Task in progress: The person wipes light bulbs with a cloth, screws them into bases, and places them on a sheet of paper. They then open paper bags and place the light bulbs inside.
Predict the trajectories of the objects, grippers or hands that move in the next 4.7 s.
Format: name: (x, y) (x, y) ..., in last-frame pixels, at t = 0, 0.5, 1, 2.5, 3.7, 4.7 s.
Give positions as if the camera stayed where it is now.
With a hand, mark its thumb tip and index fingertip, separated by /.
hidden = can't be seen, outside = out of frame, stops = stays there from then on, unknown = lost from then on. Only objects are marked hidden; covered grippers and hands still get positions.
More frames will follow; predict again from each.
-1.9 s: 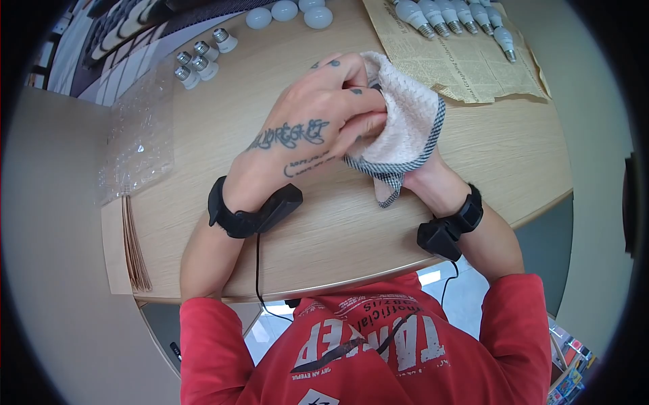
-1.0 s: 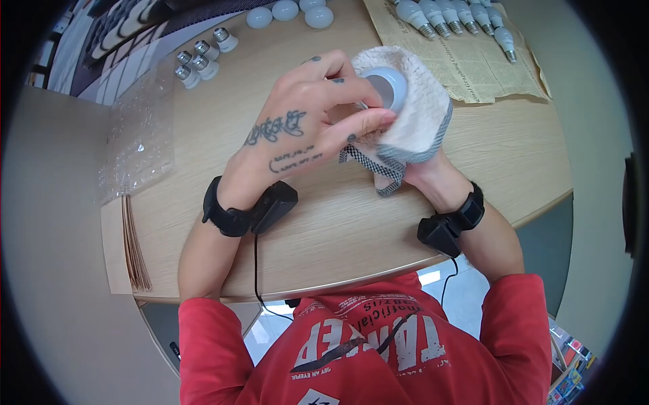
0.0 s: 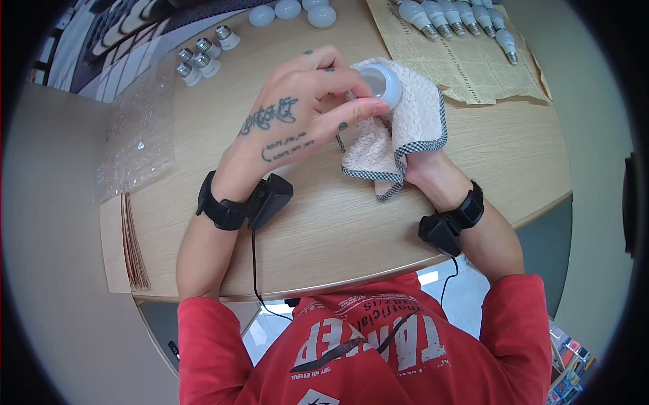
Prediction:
white cloth with checkered trim: (401, 127) (353, 130) stops
frosted light bulb dome: (378, 86) (349, 59) (353, 69) (359, 85) (367, 83) (372, 80)
white bulb base with metal screw: (206, 64) (206, 64) (206, 64) hidden (210, 67) (248, 50)
left hand: (374, 110)/(361, 101) (352, 61)/(338, 63) (352, 73)/(339, 73) (234, 49)/(207, 26) (225, 62)/(207, 48) (259, 43)/(255, 31)
right hand: (390, 87)/(356, 89) (363, 108)/(357, 84) (369, 94)/(398, 61) (346, 111)/(362, 66) (354, 104)/(371, 70) (361, 97)/(383, 65)

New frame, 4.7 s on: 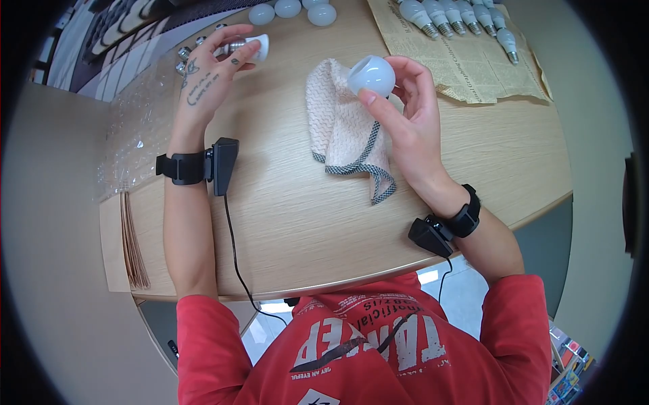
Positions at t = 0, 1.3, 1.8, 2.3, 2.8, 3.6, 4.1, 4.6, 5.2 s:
frosted light bulb dome: (372, 79) (375, 78) (389, 92) (376, 116) (370, 123) (371, 115) (367, 112) (387, 85) (476, 29)
white bulb base with metal screw: (246, 49) (333, 68) (348, 85) (333, 119) (331, 125) (333, 118) (332, 119) (358, 106) (485, 45)
left hand: (258, 42)/(254, 29) (342, 69)/(333, 57) (355, 77)/(348, 83) (285, 17)/(354, 44) (307, 37)/(368, 61) (301, 25)/(360, 53) (313, 34)/(362, 57) (340, 50)/(369, 67) (339, 54)/(358, 74)
right hand: (361, 96)/(383, 64) (362, 97)/(381, 61) (357, 107)/(378, 63) (340, 144)/(355, 86) (329, 140)/(345, 92) (328, 146)/(345, 88) (331, 142)/(345, 88) (350, 106)/(377, 52) (466, 39)/(479, 57)

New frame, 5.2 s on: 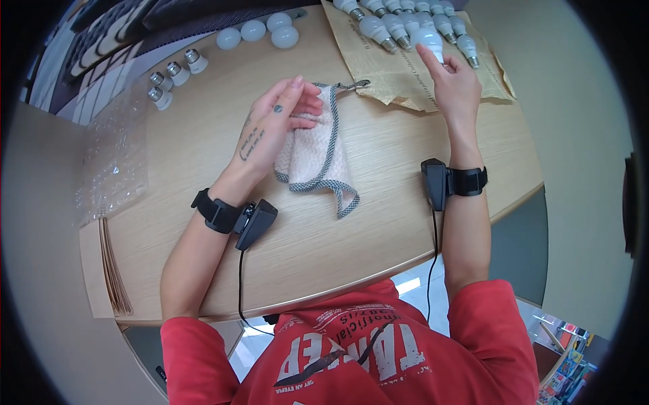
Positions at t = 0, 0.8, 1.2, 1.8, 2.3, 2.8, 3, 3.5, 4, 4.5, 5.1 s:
white cloth with checkered trim: (316, 147) (316, 147) (316, 147) (308, 147) (311, 134) (315, 137) (315, 137) (320, 136) (319, 136) (329, 133) (316, 143)
frosted light bulb dome: (426, 40) (457, 49) (448, 42) stops
white bulb base with metal screw: (435, 55) (464, 62) (456, 57) stops
frosted light bulb dome: (284, 37) (284, 37) (284, 37) (284, 37) (284, 37) (284, 37) (284, 37) (291, 39) (265, 70) (292, 111) hidden
left hand: (297, 77)/(317, 95) (303, 84)/(318, 100) (301, 82)/(317, 98) (272, 69)/(288, 80) (266, 74)/(270, 77) (189, 74)/(179, 71) (213, 70)/(204, 60) (284, 56)/(295, 28) (272, 78)/(272, 54) (301, 130)/(305, 74) (298, 135)/(313, 68)
right hand: (421, 50)/(436, 66) (459, 67)/(471, 65) (462, 64)/(470, 56) (309, 114)/(332, 116) (350, 78)/(333, 86) (352, 82)/(337, 90) (353, 81)/(337, 89) (354, 82)/(337, 87) (356, 81)/(336, 86) (368, 71)/(334, 78) (313, 120)/(313, 96)

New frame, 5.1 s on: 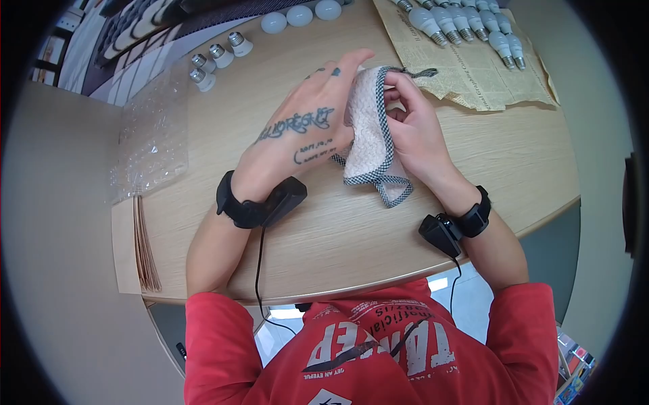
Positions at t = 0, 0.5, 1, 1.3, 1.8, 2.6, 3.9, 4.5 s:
white cloth with checkered trim: (369, 134) (377, 168) (383, 138) (386, 133) (380, 139) (388, 131) (391, 128) (393, 125)
left hand: (351, 123)/(369, 56) (347, 124)/(399, 71) (360, 101)/(372, 54) (373, 111)/(379, 97) (374, 124)/(379, 114) (378, 129)/(364, 122) (380, 133)/(384, 111) (381, 135)/(382, 116)
right hand: (367, 110)/(368, 85) (357, 119)/(366, 91) (374, 91)/(388, 70) (387, 85)/(398, 66) (374, 107)/(368, 81) (382, 96)/(375, 84) (399, 86)/(385, 81) (399, 80)/(385, 74)

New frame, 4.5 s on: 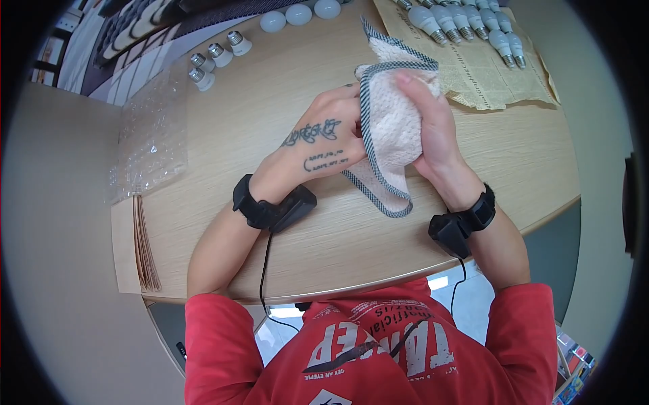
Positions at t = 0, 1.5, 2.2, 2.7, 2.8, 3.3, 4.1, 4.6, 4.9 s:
white cloth with checkered trim: (392, 124) (384, 127) (378, 132) (375, 130) (378, 127) (357, 140) stops
frosted light bulb dome: hidden hidden hidden (358, 51) (359, 52) (358, 50) (383, 93) stops
left hand: (380, 134)/(381, 115) (373, 130)/(377, 106) (372, 125)/(377, 92) (358, 78)/(346, 68) (358, 78)/(346, 68) (356, 75)/(346, 65) (331, 74)/(327, 65) (210, 65)/(193, 52) (208, 80)/(195, 64)
right hand: (399, 78)/(384, 73) (395, 74)/(374, 80) (386, 79)/(369, 94) (395, 96)/(384, 80) (400, 95)/(391, 68) (390, 90)/(410, 57) (364, 113)/(373, 69) stops

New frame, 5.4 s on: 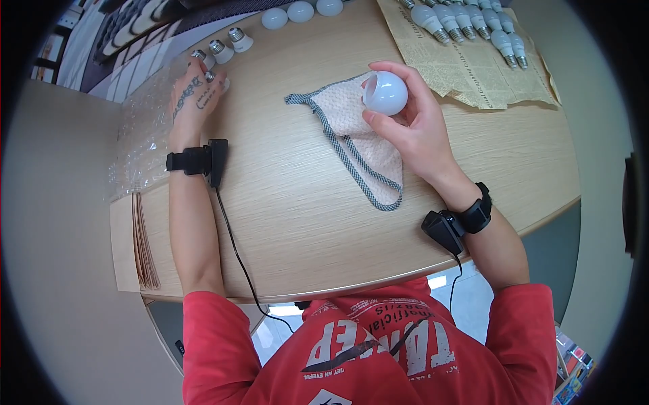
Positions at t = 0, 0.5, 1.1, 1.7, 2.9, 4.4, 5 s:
frosted light bulb dome: (385, 93) (384, 95) (386, 93) (389, 102) (397, 103) (516, 42) (493, 46)
white bulb base with metal screw: (217, 79) (240, 69) (346, 83) (355, 91) (366, 97) (521, 59) (500, 64)
left hand: (222, 73)/(202, 72) (248, 60)/(233, 59) (351, 68)/(336, 71) (360, 68)/(356, 79) (363, 68)/(357, 88) (354, 82)/(349, 69) (352, 83)/(347, 68)
right hand: (368, 114)/(373, 71) (367, 114)/(372, 71) (366, 112)/(372, 64) (366, 118)/(367, 75) (355, 118)/(377, 79) (508, 52)/(512, 66) (505, 76)/(511, 68)

